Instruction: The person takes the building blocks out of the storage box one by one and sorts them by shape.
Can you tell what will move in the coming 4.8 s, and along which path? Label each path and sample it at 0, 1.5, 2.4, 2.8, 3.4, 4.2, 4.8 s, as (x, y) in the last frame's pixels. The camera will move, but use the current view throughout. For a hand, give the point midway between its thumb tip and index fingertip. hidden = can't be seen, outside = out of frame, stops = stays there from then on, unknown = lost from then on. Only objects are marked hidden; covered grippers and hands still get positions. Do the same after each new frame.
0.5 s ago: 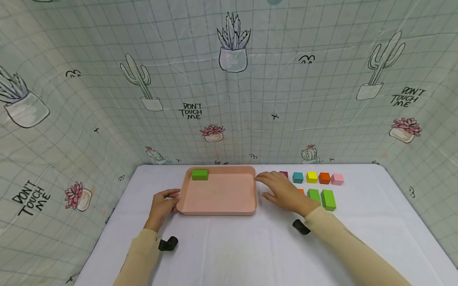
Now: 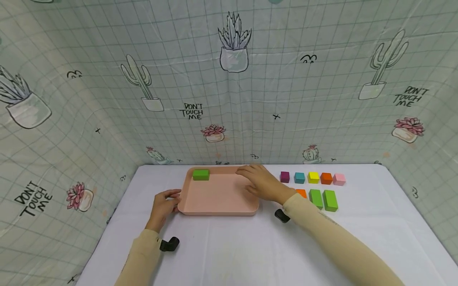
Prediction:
green rectangular block: (201, 175) (201, 175) (198, 178) (202, 179) (208, 180) (211, 187) (227, 178)
right hand: (242, 180) (207, 176) (202, 178) (204, 179) (210, 176) (212, 186) (227, 179)

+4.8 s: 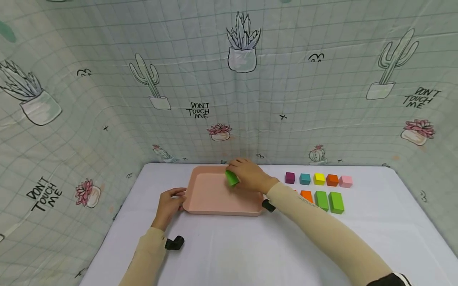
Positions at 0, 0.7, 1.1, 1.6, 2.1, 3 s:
green rectangular block: (232, 178) (270, 175) (296, 176) (328, 183) (350, 188) (351, 197)
right hand: (232, 178) (269, 175) (296, 176) (326, 183) (348, 188) (348, 197)

